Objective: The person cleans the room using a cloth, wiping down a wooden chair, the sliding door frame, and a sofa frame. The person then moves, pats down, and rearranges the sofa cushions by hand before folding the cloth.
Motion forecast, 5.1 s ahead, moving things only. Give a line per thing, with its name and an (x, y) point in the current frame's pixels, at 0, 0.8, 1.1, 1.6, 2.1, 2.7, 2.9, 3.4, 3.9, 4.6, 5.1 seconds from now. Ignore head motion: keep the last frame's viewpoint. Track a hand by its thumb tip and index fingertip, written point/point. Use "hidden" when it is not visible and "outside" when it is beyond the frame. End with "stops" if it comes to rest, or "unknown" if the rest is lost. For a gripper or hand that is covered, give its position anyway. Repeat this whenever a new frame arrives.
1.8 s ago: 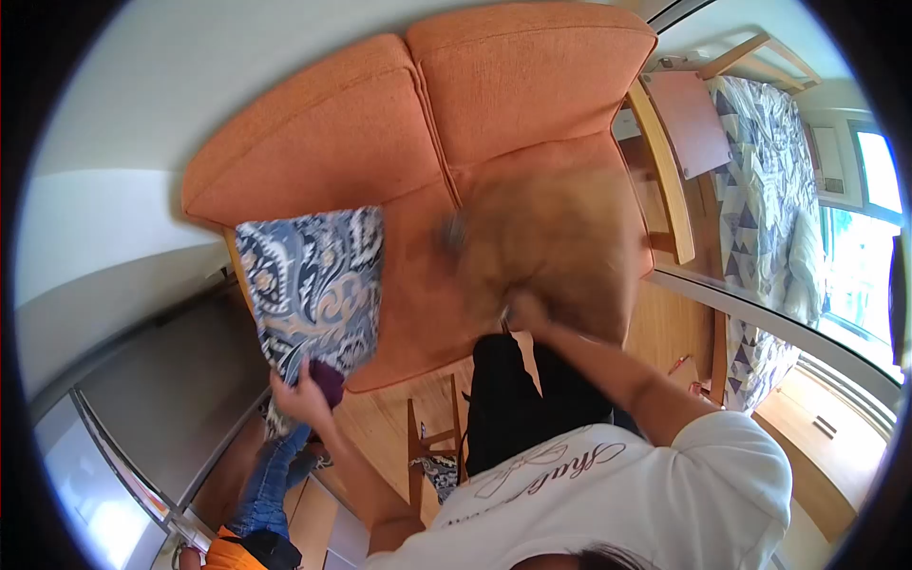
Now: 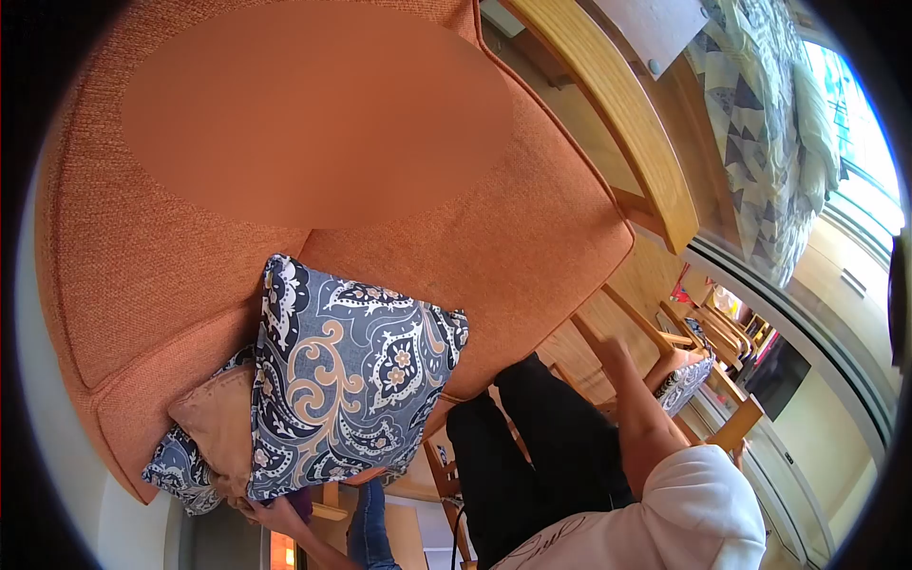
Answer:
purple cloth: (295, 504) (289, 496) (285, 488) (289, 506) (316, 447) (385, 530) (403, 558) (354, 272) (331, 538) (268, 506) (289, 527)
brown cushion: (217, 425) (210, 421) (213, 416) (244, 436) (261, 453) (261, 453) (261, 453) (261, 453) (261, 453) (256, 411) (256, 423)
blue paisley cushion: (349, 378) (349, 378) (349, 378) (349, 378) (398, 372) (411, 413) (404, 386) (429, 146) (223, 248) stops
left hand: (266, 480)/(240, 483) (260, 470)/(238, 466) (258, 472)/(231, 466) (272, 490)/(239, 482) (318, 421)/(270, 379) (368, 507)/(348, 498) (374, 544)/(331, 513) (373, 188)/(312, 107) (297, 524)/(258, 508) (260, 482)/(225, 476) (272, 503)/(255, 499)
right hand: (601, 325)/(607, 310) (579, 321)/(587, 310) (503, 290)/(516, 267) (506, 359)/(525, 342) (512, 319)/(520, 294) (547, 221)/(549, 197) (587, 254)/(603, 236) (567, 267)/(580, 246) (366, 301)/(357, 273) (465, 400)/(486, 386) (474, 357)/(486, 338)

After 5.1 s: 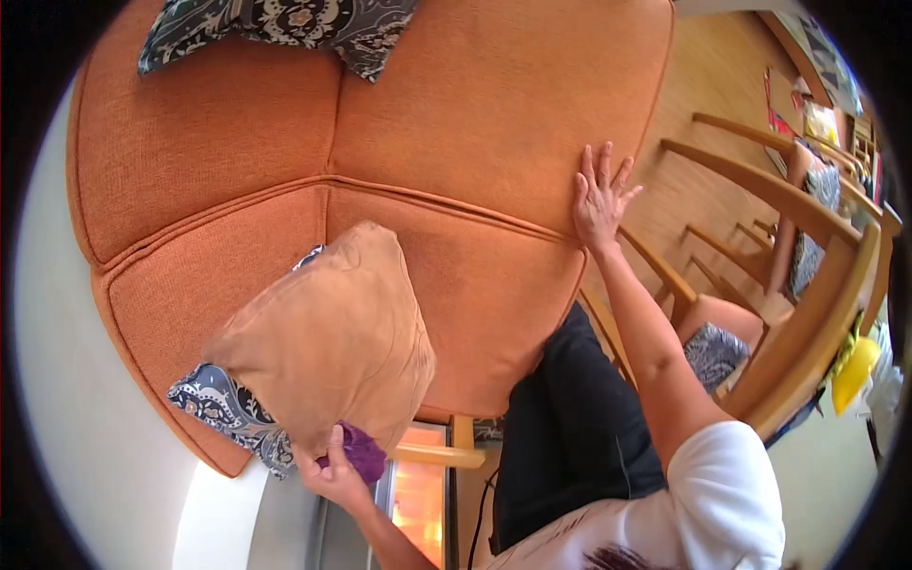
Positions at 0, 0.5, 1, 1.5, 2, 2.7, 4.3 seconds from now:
purple cloth: (361, 455) (273, 155) (279, 373) (289, 420) (289, 499) (303, 292) (420, 442)
brown cushion: (331, 339) (389, 32) (271, 8) stops
blue paisley cushion: (231, 410) (231, 410) (231, 410) (280, 360) (243, 399) (426, 134) (448, 128)
left hand: (333, 418)/(312, 418) (267, 75)/(221, 45) (239, 323)/(175, 304) (251, 409)/(232, 407) (240, 514)/(231, 516) (248, 203)/(174, 157) (397, 433)/(390, 425)
right hand: (567, 167)/(570, 139) (575, 162)/(589, 137) (573, 165)/(588, 139) (473, 337)/(446, 324) (371, 274)/(349, 254) (591, 230)/(584, 206) (501, 377)/(488, 365)

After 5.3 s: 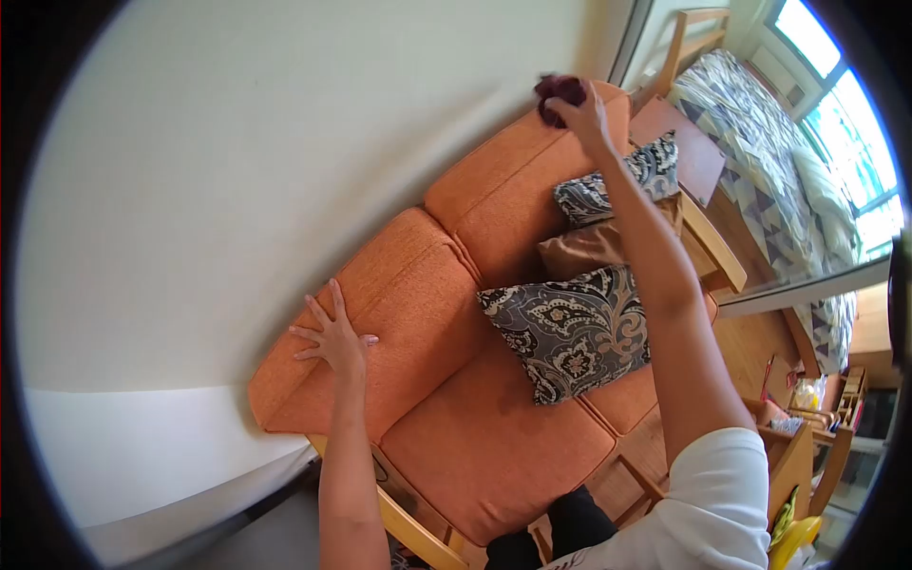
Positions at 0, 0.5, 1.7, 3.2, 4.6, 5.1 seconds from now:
purple cloth: (559, 97) (375, 238) (332, 457) (436, 537) (441, 514) (590, 481)
left hand: (373, 338)/(333, 279) (369, 328)/(331, 277) (374, 513)/(381, 515) (374, 517)/(372, 510) (381, 512)/(381, 511) (385, 511)/(384, 513)
right hand: (548, 102)/(560, 82) (373, 250)/(360, 232) (335, 481)/(324, 470) (431, 546)/(435, 524) (442, 524)/(441, 520) (585, 491)/(589, 477)

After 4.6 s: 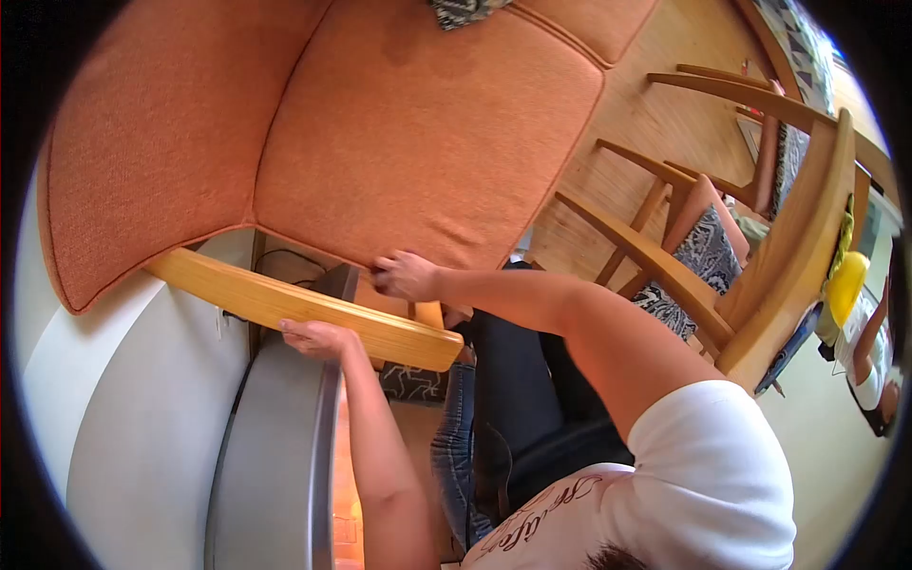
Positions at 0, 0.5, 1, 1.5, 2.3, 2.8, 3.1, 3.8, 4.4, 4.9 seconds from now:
purple cloth: (380, 274) (591, 132) (464, 177) (453, 270) (369, 299) (192, 254) (293, 293) (554, 312) (789, 375) (766, 359)
left hand: (279, 319)/(291, 317) (283, 315)/(296, 318) (281, 317)/(296, 319) (281, 315)/(293, 319) (284, 327)/(292, 320) (291, 319)/(291, 327) (278, 331)/(276, 325) (322, 302)/(293, 328) (710, 255)/(700, 189) (759, 343)/(767, 303)
right hand: (390, 288)/(386, 283) (589, 152)/(587, 124) (473, 210)/(460, 190) (480, 266)/(462, 243) (353, 330)/(338, 292) (185, 257)/(195, 263) (291, 290)/(293, 300) (578, 330)/(570, 309) (767, 405)/(775, 395) (770, 407)/(759, 386)

